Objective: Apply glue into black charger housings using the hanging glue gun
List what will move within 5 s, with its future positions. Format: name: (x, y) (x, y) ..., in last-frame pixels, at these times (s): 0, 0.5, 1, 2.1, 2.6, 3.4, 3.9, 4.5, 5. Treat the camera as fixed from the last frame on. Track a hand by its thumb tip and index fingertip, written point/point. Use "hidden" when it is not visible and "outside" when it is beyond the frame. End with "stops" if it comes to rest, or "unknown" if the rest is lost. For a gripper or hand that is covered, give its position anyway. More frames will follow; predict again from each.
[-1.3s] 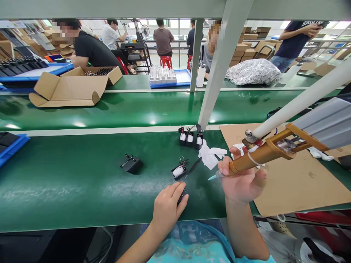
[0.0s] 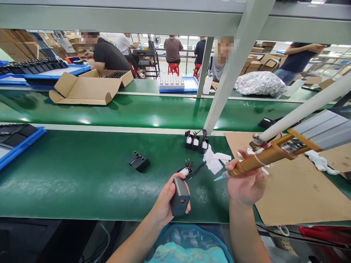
gold and silver glue gun: (277, 151) (275, 151) (277, 152) (249, 114) stops
black charger housing: (180, 197) (178, 198) (177, 190) (186, 198) (195, 201) (202, 210) (193, 205) (187, 201) (166, 183)
left hand: (173, 183)/(184, 178) (172, 189)/(181, 180) (173, 178)/(177, 173) (176, 203)/(180, 187) (170, 187)/(175, 183) (162, 185)/(166, 180) (204, 220)/(193, 186) (197, 212)/(189, 185) (164, 191)/(162, 173)
right hand: (264, 173)/(249, 155) (265, 172)/(247, 155) (265, 172)/(249, 155) (189, 206)/(184, 196) (200, 210)/(194, 199) (205, 220)/(199, 209) (199, 195)/(185, 194) (191, 199)/(179, 196) (168, 187)/(172, 178)

